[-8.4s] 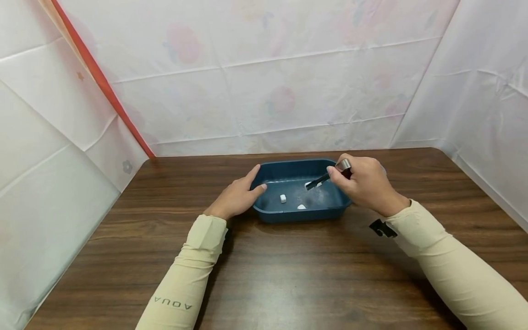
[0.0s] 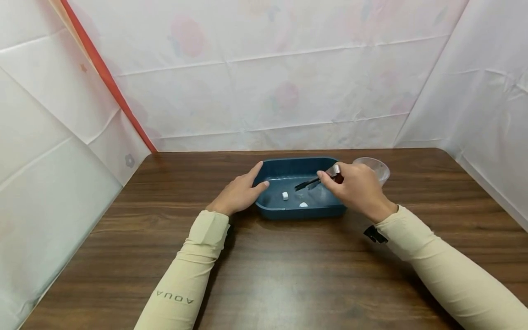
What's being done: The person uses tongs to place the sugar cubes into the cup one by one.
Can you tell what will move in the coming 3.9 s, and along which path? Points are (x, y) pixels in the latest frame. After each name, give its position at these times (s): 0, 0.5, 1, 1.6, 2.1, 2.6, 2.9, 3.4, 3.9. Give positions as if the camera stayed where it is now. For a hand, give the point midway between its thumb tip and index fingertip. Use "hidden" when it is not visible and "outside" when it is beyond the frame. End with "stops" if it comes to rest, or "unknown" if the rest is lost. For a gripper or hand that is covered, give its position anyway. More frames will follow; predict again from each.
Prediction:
metal tongs: (318, 180) (308, 185) (305, 188) (303, 193) (303, 194) (305, 195) (306, 194) (309, 190) (315, 187)
white sugar cube: (285, 195) (285, 195) (285, 195) (285, 195) (285, 197) (287, 197) (287, 195) (291, 194) (297, 191)
right hand: (323, 181) (314, 188) (307, 190) (303, 194) (301, 197) (302, 198) (303, 197) (307, 192) (312, 188)

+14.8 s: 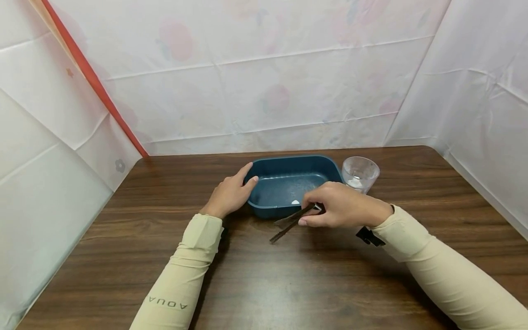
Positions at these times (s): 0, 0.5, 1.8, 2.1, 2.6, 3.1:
metal tongs: (297, 220) (296, 228) (293, 239) stops
right hand: (295, 221) (307, 230) (308, 244) unknown

